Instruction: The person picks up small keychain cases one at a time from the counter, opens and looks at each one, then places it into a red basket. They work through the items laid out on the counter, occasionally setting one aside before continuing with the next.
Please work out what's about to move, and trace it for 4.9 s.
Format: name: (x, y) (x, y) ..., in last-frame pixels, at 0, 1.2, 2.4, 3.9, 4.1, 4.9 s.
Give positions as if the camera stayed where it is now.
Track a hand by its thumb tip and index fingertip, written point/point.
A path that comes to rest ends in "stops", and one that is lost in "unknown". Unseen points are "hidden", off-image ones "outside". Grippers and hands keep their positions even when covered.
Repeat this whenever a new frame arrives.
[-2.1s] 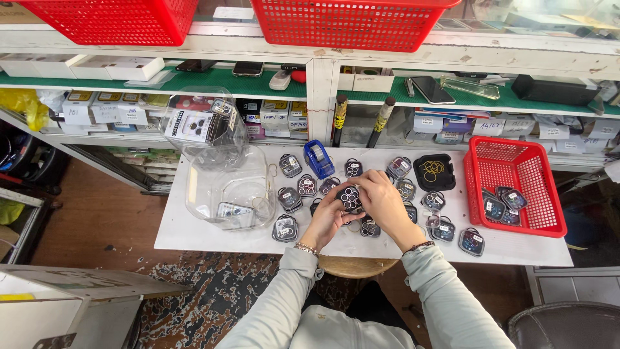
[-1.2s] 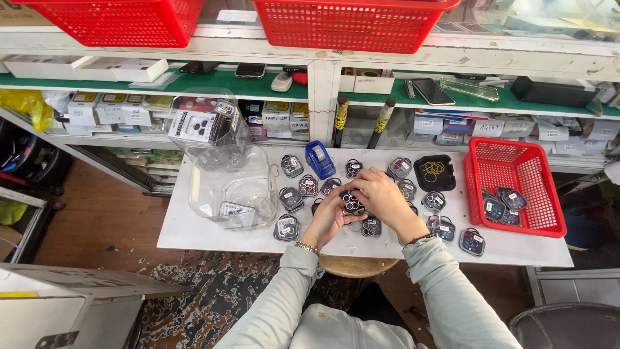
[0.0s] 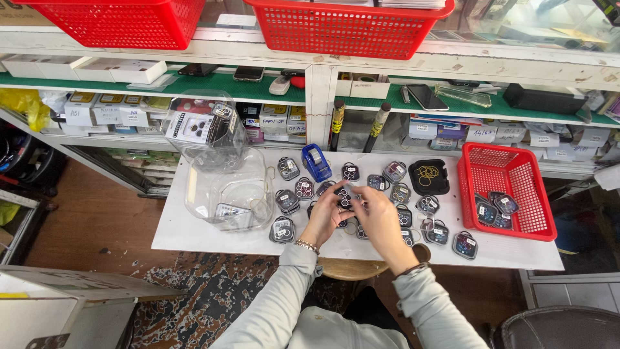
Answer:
clear keychain case with silver lens rings: (346, 197) (359, 213) (340, 208) (384, 211) (385, 201) (471, 189)
dark keychain case: hidden (346, 194) (346, 194) (365, 208) (361, 201) hidden
left hand: (338, 198)/(347, 180) (354, 213)/(353, 210) (335, 201)/(336, 201) (366, 206)/(363, 202) (364, 198)/(361, 194) (371, 190)/(369, 180)
right hand: (355, 202)/(358, 191) (360, 200)/(355, 198) (349, 198)/(345, 200) (374, 223)/(375, 197) (385, 210)/(389, 190) (487, 190)/(489, 185)

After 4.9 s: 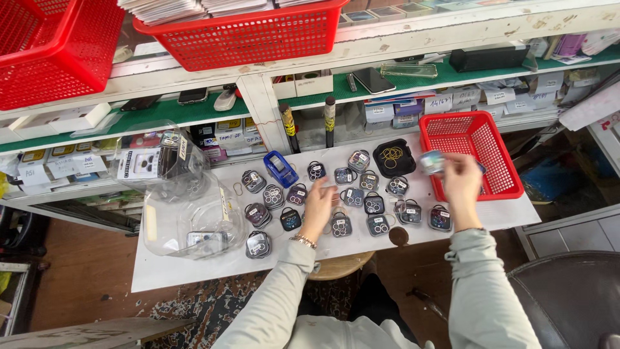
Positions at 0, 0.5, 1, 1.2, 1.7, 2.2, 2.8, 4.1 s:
clear keychain case with silver lens rings: (432, 163) (440, 147) stops
dark keychain case: hidden hidden hidden (317, 199) (317, 199) (315, 190) (332, 186) (460, 164)
blue-gray keychain case with white label: (353, 198) (353, 197) (341, 191) (353, 183) hidden hidden hidden (353, 195)
left hand: (332, 186)/(330, 176) (326, 194)/(327, 188) (327, 194)/(333, 186) (318, 191)/(318, 178) (292, 193)/(296, 188) (307, 193)/(315, 193) (337, 193)/(338, 193) (343, 187)/(346, 184)
right hand: (445, 161)/(446, 156) (359, 209)/(357, 185) (338, 203)/(343, 178) (349, 198)/(358, 176) (325, 217)/(336, 195) (319, 209)/(327, 188) (332, 204)/(333, 169) (458, 161)/(475, 153)

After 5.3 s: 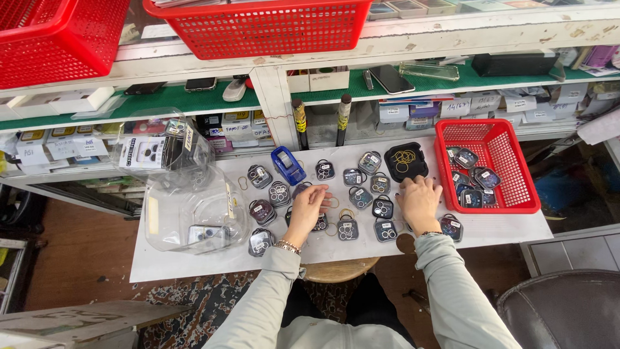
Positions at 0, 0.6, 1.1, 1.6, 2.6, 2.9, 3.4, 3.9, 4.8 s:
black-backed keychain case with white label: (380, 183) (380, 183) (380, 183) (378, 181) (322, 200) (317, 218) (317, 216) (322, 218) (324, 212)
left hand: (323, 191)/(328, 188) (321, 193)/(327, 190) (313, 192)/(319, 191) (312, 191)/(318, 189) (313, 193)/(322, 187) (313, 211)/(321, 206) (312, 213)/(311, 205) (312, 214)/(321, 202) (308, 204)/(322, 199)
right hand: (399, 198)/(403, 189) (370, 188)/(376, 181) (392, 195)/(397, 183) (373, 192)/(383, 172) (341, 200)/(339, 189) (320, 229)/(319, 215) (318, 218)/(317, 212) (314, 233)/(319, 204) (310, 226)/(316, 198)

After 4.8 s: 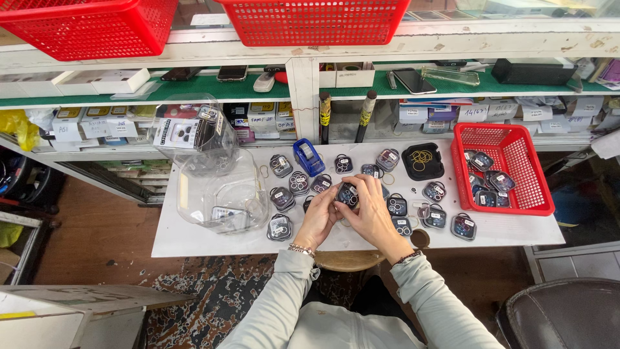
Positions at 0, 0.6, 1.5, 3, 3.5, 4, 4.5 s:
black-backed keychain case with white label: (348, 196) (341, 182) (346, 180) (354, 182) stops
left hand: (333, 189)/(346, 185) (334, 181)/(343, 171) (343, 183)/(343, 166) (349, 178)/(350, 171) stops
right hand: (338, 205)/(345, 179) (340, 196)/(345, 165) (362, 177)/(356, 164) (361, 179)/(368, 163) (361, 179)/(369, 164) stops

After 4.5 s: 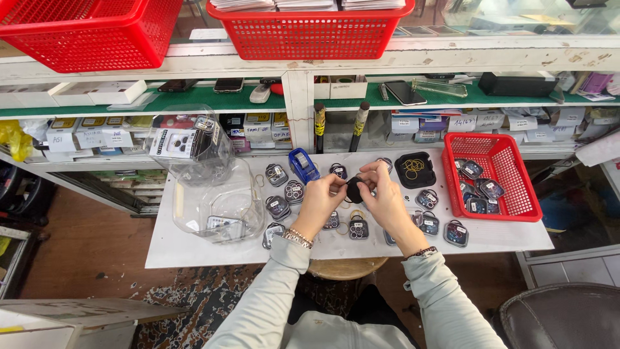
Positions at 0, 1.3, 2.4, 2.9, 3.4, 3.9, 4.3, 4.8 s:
black-backed keychain case with white label: (354, 190) (368, 188) (354, 187) (345, 186) (346, 190) (349, 186) (346, 187) (361, 182)
left hand: (347, 187)/(345, 182) (355, 188)/(359, 189) (341, 183)/(348, 171) (330, 170)/(350, 178) (340, 170)/(351, 185) (340, 172)/(354, 167) (338, 168)/(352, 172) (345, 181)/(348, 179)
right hand: (361, 185)/(366, 170) (380, 179)/(377, 166) (365, 187)/(356, 171) (355, 195)/(350, 181) (352, 196)/(346, 177) (355, 193)/(349, 173) (352, 196)/(347, 171) (352, 194)/(360, 164)

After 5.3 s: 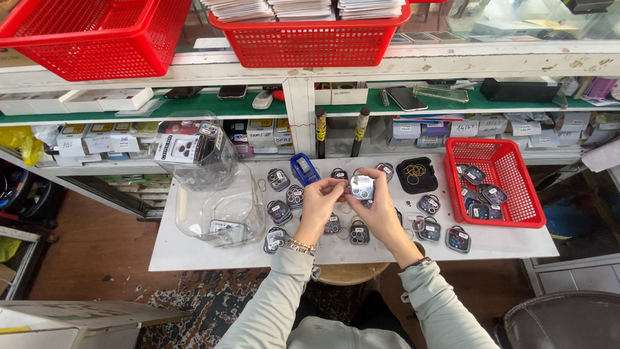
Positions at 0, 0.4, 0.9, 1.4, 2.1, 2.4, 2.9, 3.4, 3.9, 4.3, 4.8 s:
black-backed keychain case with white label: (362, 188) (362, 189) (362, 192) (363, 193) (366, 195) (360, 210) (365, 194) (346, 186) (356, 187) (356, 192) (362, 200)
left hand: (341, 185)/(347, 184) (350, 186)/(350, 173) (352, 185)/(356, 177) (355, 184)/(353, 179) (353, 186)/(354, 184) (341, 184)/(343, 187) (349, 188)/(360, 182) (334, 180)/(341, 176) (349, 188)/(352, 178) (353, 192)/(353, 183) (354, 196)/(356, 190)
right hand: (350, 197)/(361, 173) (379, 175)/(348, 188) (375, 178)/(357, 201) (375, 178)/(355, 197) (377, 179)/(352, 201) (359, 212)/(350, 204) (355, 200)/(366, 177) (369, 203)/(367, 208) (362, 202)/(361, 177) (361, 201)/(357, 179) (362, 200)/(356, 178)

